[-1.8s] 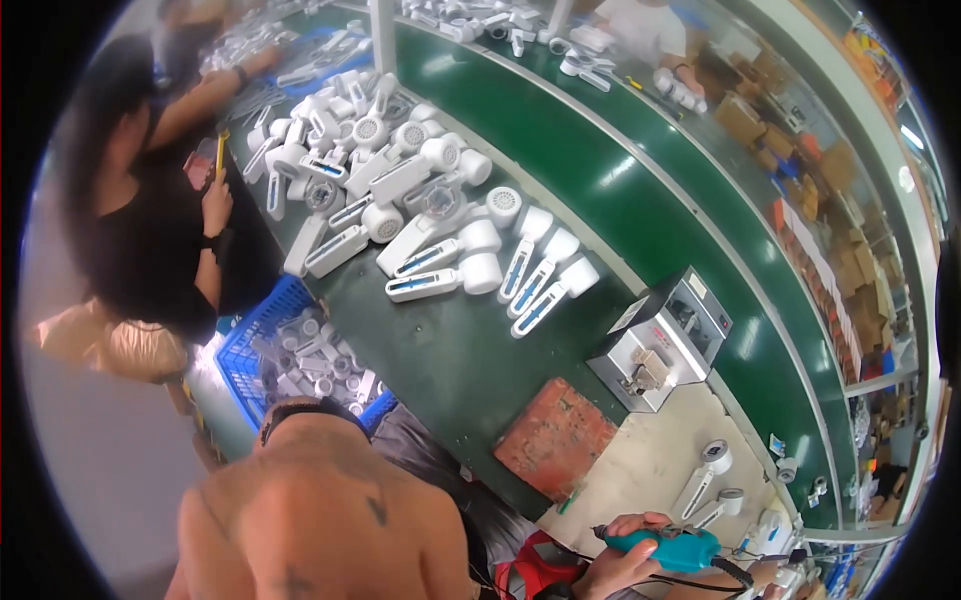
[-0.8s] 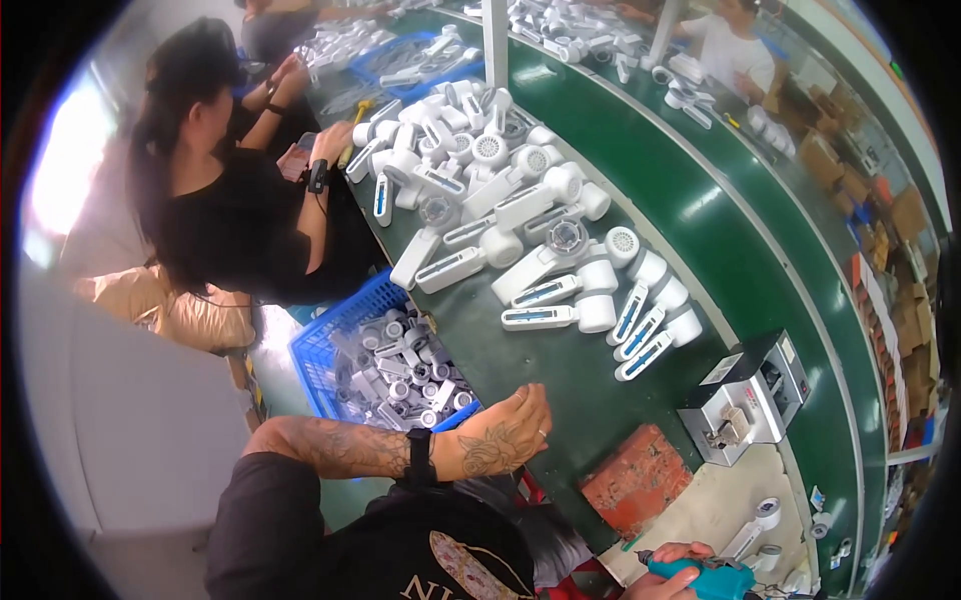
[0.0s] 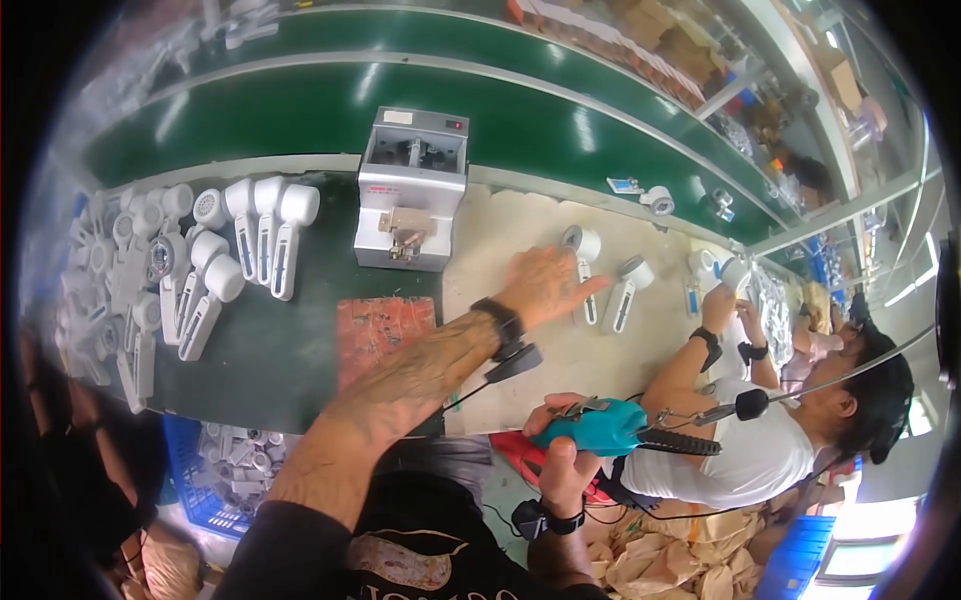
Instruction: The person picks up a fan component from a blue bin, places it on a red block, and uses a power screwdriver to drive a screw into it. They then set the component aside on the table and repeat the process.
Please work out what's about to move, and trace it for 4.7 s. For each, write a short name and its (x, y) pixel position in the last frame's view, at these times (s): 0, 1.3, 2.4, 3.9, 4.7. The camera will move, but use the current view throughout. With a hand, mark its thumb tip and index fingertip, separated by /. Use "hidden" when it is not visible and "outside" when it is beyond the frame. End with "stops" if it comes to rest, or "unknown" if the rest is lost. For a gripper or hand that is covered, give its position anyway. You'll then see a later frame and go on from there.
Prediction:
teal power screwdriver: (598, 427) (506, 321) (506, 326) (506, 262) (508, 274)
white handheld fan body: (583, 265) (411, 357) (414, 362) (427, 340) (437, 350)
left hand: (593, 288)/(562, 270) (415, 373)/(419, 335) (417, 374)/(400, 355) (423, 359)/(426, 311) (436, 356)/(431, 316)
right hand: (558, 446)/(552, 397) (489, 340)/(459, 292) (466, 345)/(448, 294) (461, 263)/(452, 251) (487, 268)/(472, 269)

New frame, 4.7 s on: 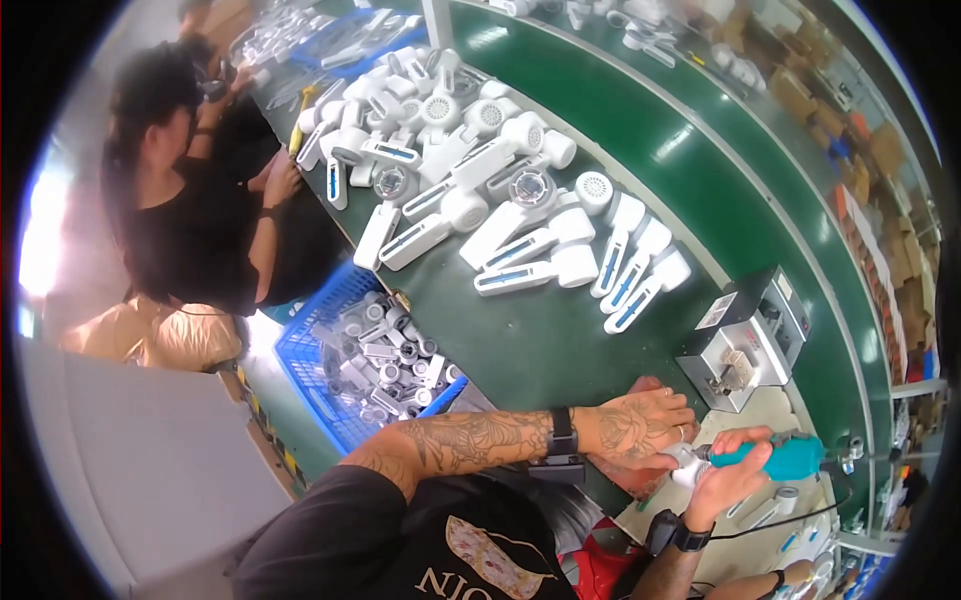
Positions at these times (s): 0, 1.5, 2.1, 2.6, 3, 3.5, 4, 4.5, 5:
teal power screwdriver: (769, 456) (754, 484) (754, 544) (732, 550) (720, 559) (700, 579) (750, 537) (811, 380) (788, 452)
white handheld fan body: (680, 462) (674, 448) (662, 411) (386, 93) hidden hidden hidden hidden hidden
white handheld fan body: (759, 463) (759, 463) (759, 463) (759, 463) (759, 463) (759, 463) (696, 466) (668, 443) (681, 449)
left hand: (670, 463)/(691, 433) (662, 449)/(688, 423) (625, 430)/(638, 395) (419, 112)/(387, 94) (580, 188)/(581, 153) (747, 485)/(740, 457) (674, 461)/(680, 445) (658, 458)/(685, 431) (664, 459)/(687, 431)
right hand: (766, 444)/(749, 431) (732, 470)/(723, 458) (770, 574)/(765, 531) (731, 555)/(722, 514) (704, 543)/(708, 522) (679, 573)/(692, 543) (747, 546)/(739, 504) (802, 360)/(786, 347) (777, 437)/(761, 413)

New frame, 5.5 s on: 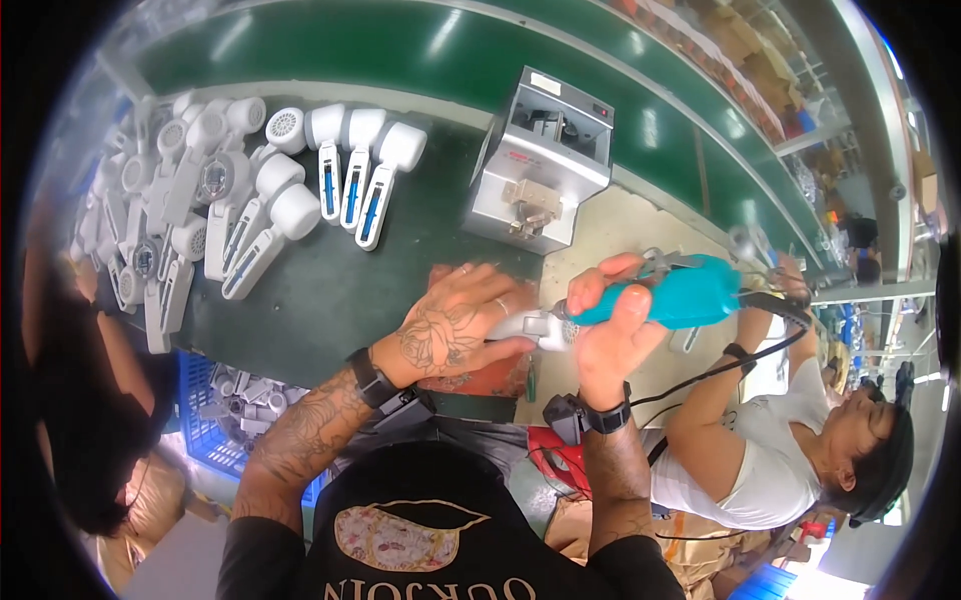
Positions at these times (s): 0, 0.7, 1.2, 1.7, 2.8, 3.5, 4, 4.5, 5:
teal power screwdriver: (664, 295) (641, 284) (630, 182) (664, 321) (647, 321) (700, 415) (663, 436) (665, 447) (684, 371)
white handheld fan body: (529, 327) (530, 326) (509, 328) (532, 323) (526, 321) (384, 313) (286, 267) stops
white handheld fan body: hidden (646, 272) (646, 272) (646, 272) (646, 272) (646, 272) (646, 272) (655, 303) (538, 343)
left hand: (527, 345)/(530, 305) (522, 343)/(527, 297) (516, 340)/(533, 301) (516, 330)/(531, 299) (512, 331)/(526, 295) (366, 344)/(360, 322) (542, 304)/(540, 276) (638, 316)/(631, 296) (515, 351)/(530, 320)
right hand: (637, 293)/(609, 264) (604, 282)/(583, 274) (596, 161)/(574, 160) (629, 319)/(602, 283) (617, 322)/(593, 297) (735, 437)/(682, 381) (635, 458)/(618, 398) (642, 461)/(629, 409) (680, 388)/(626, 319)

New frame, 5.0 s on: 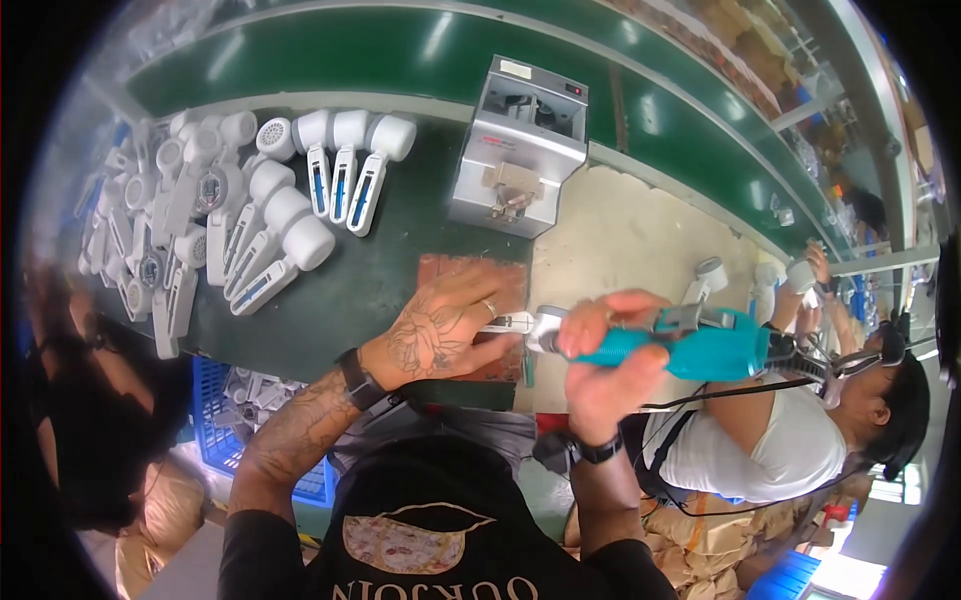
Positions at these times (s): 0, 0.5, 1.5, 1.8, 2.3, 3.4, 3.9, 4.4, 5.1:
teal power screwdriver: (676, 345) (636, 312) (638, 319) (667, 302) (599, 141) (621, 257) (600, 147) (648, 280) (629, 299)
white handheld fan body: (524, 325) (504, 329) (511, 333) (518, 325) (492, 313) (511, 310) (492, 316) (511, 312) (505, 307)
left hand: (508, 337)/(521, 305) (509, 343)/(504, 318) (507, 350)/(509, 319) (513, 338)/(520, 305) (509, 325)/(519, 287) (510, 326)/(519, 281) (498, 318)/(516, 284) stops
right hand: (669, 362)/(613, 295) (611, 318)/(578, 264) (607, 331)/(569, 269) (660, 317)/(600, 249) (558, 130)/(546, 130) (578, 252)/(562, 251) (564, 132)/(548, 134) (607, 267)/(581, 245) (581, 300)/(569, 292)

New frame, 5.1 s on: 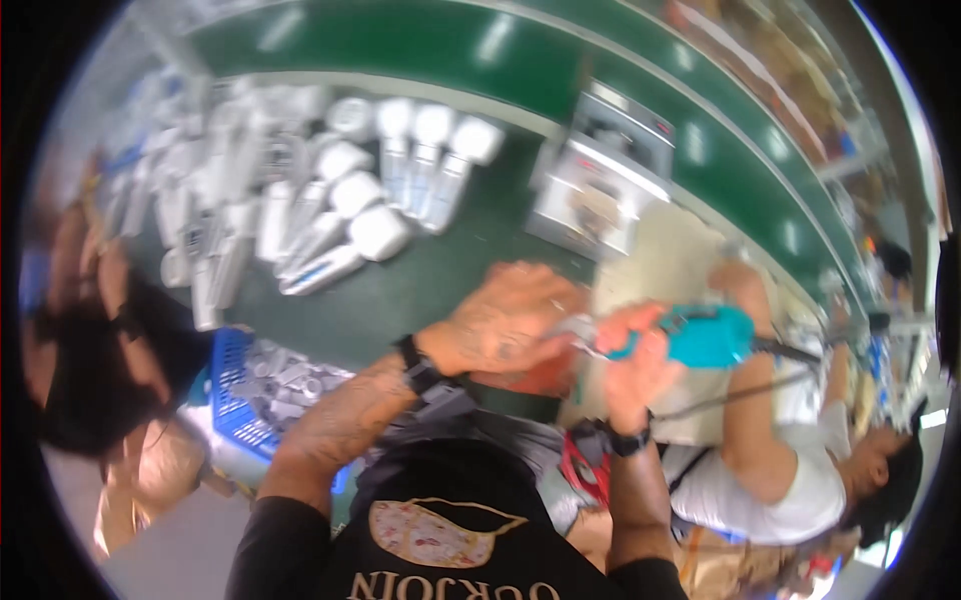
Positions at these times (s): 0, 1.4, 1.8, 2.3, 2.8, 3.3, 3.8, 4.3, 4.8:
teal power screwdriver: (688, 337) (673, 433) (669, 458) (712, 411) (719, 216) (676, 188) (706, 301) (702, 299) (689, 295)
white handheld fan body: hidden (738, 313) (713, 292) (625, 349) (580, 341) (566, 337) (583, 341) (584, 334) (581, 331)
left hand: (563, 341)/(584, 309) (626, 304)/(631, 277) (711, 310)/(695, 288) (581, 344)/(594, 326) (568, 354)/(565, 319) (573, 355)/(562, 317) (567, 353)/(553, 320) (571, 350)/(575, 315) (572, 348)/(583, 306)
right hand: (648, 333)/(633, 323) (645, 439)/(648, 401) (638, 465)/(644, 420) (697, 422)/(678, 378) (699, 205)/(664, 184) (646, 180)/(625, 180) (683, 299)/(650, 273) (676, 297)/(646, 272) (655, 290)/(634, 283)

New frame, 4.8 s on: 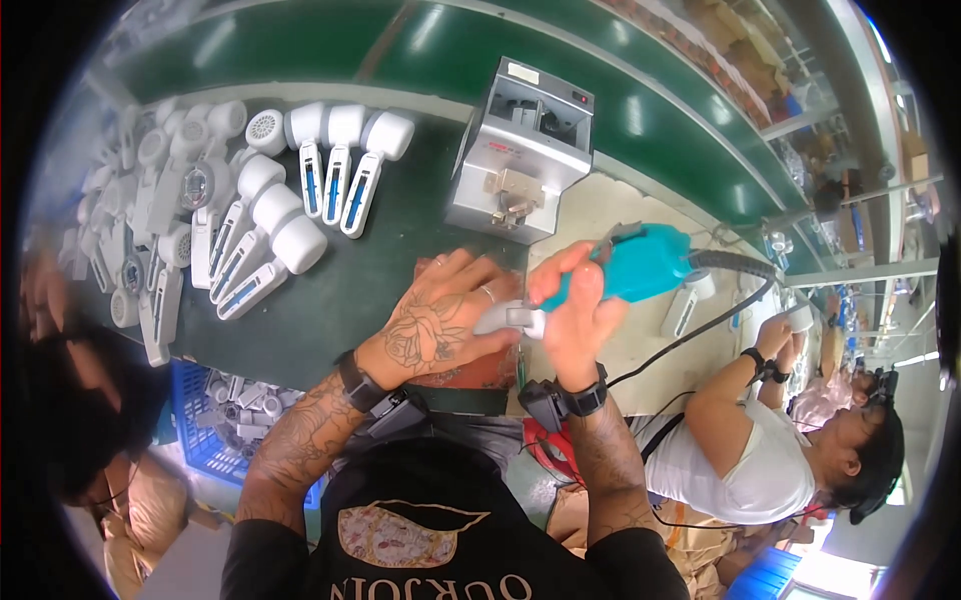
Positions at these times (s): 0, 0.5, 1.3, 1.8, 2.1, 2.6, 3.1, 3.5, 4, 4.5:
teal power screwdriver: (626, 267) (615, 160) (641, 310) (639, 309) (682, 396) (641, 380) (639, 396) (628, 434) (692, 418) (691, 227)
white handheld fan body: (512, 318) (488, 324) (509, 322) (507, 326) (465, 362) (78, 250) hidden hidden hidden hidden
white handheld fan body: (688, 303) (688, 303) (688, 303) (688, 303) (688, 303) (688, 303) (688, 303) (688, 303) (658, 318) (528, 325)
left hand: (509, 335)/(515, 290) (506, 331)/(507, 296) (499, 324)/(510, 298) (498, 332)/(513, 300) (440, 374)/(441, 342) (87, 240)/(77, 243) (122, 190)/(119, 171) (682, 308)/(676, 286) (638, 318)/(638, 300) (509, 328)/(515, 297)
right hand: (587, 266)/(565, 260) (585, 144)/(559, 146) (608, 307)/(581, 283) (603, 310)/(585, 296) (714, 397)/(667, 352) (652, 392)/(604, 345) (598, 395)/(593, 370) (593, 454)/(583, 407) (667, 413)/(662, 384) (671, 216)/(626, 180)

